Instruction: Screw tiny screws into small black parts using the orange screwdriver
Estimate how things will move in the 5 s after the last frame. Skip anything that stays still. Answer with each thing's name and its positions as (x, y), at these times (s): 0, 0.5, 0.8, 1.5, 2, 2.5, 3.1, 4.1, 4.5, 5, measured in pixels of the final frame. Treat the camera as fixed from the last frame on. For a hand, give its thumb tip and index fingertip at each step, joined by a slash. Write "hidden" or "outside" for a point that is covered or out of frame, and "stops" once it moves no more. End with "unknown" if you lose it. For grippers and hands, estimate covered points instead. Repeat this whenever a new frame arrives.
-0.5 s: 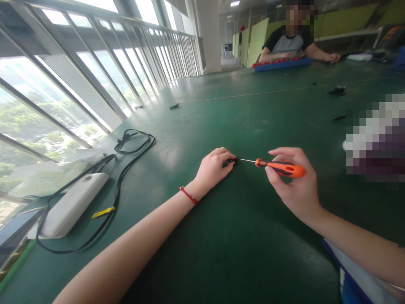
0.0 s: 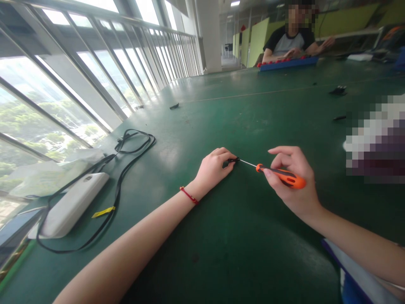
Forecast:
orange and black screwdriver: (277, 174) (276, 170) (277, 174) (276, 173) (278, 170) (279, 172) (279, 174) (274, 167) (273, 170) (273, 176)
right hand: (264, 170)/(269, 159) (264, 169)/(268, 161) (264, 169)/(265, 165) (264, 170)/(265, 164) (267, 168)/(264, 168) (268, 168)/(265, 170) (267, 169)/(264, 174) (264, 170)/(269, 158) stops

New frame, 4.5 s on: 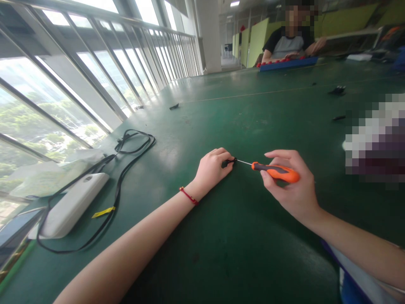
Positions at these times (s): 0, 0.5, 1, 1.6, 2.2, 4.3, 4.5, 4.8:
orange and black screwdriver: (272, 170) (273, 176) (274, 174) (275, 176) (273, 178) (281, 157) (285, 154) (291, 151)
right hand: (261, 173)/(266, 161) (260, 173)/(265, 159) (261, 173)/(263, 165) (259, 174)/(263, 163) (260, 174)/(264, 161) (271, 161)/(270, 153) unknown

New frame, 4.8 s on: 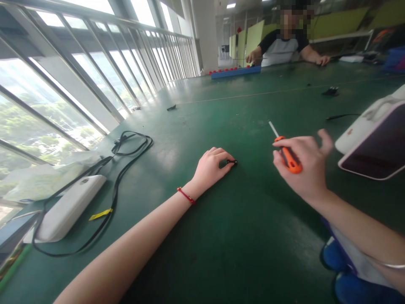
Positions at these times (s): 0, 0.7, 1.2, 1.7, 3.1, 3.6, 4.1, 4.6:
orange and black screwdriver: (285, 151) (263, 164) (263, 165) (262, 165) (261, 165) (260, 167) (261, 169) (270, 177)
small black plastic part: (228, 162) (224, 160) (222, 160) (147, 150) (143, 162) (144, 160) (218, 157) (225, 161)
left hand: (232, 164)/(234, 164) (230, 161)/(231, 160) (227, 161)/(230, 161) (152, 152)/(150, 150) (143, 163)/(140, 162) (148, 163)/(143, 162) (218, 160)/(220, 159) (229, 162)/(232, 160)
right hand: (276, 154)/(275, 149) (257, 168)/(253, 166) (257, 169)/(254, 166) (256, 170)/(253, 167) (254, 173)/(250, 169) (254, 174)/(250, 170) (253, 173)/(250, 170) (258, 176)/(255, 178)

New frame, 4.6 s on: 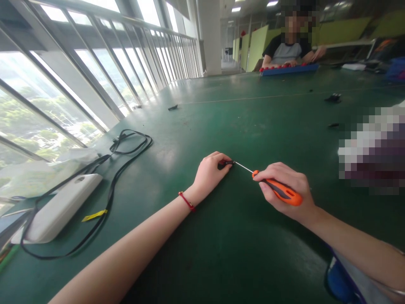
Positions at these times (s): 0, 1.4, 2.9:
orange and black screwdriver: (273, 184) (277, 172) (275, 173)
right hand: (260, 183)/(257, 184) (268, 173)/(273, 163) (269, 176)/(272, 166)

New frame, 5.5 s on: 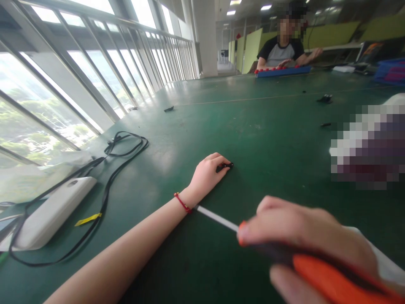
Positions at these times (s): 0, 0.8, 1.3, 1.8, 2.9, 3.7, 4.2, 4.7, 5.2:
orange and black screwdriver: hidden (264, 181) (264, 179) (263, 175) (259, 178) (258, 188) (259, 184) (257, 187) (257, 180)

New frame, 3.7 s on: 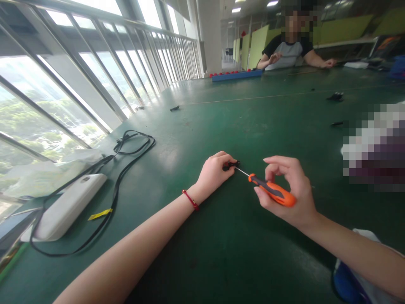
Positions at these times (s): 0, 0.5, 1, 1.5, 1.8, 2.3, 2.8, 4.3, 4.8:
orange and black screwdriver: (267, 187) (268, 183) (266, 187) (266, 179) (267, 184) (267, 184) (266, 183) (266, 186) (266, 179)
right hand: (257, 186)/(263, 167) (258, 184)/(260, 175) (257, 186)/(259, 171) (258, 183)/(260, 174) (257, 183)/(260, 175) (257, 183)/(259, 168) (256, 183)/(257, 174) stops

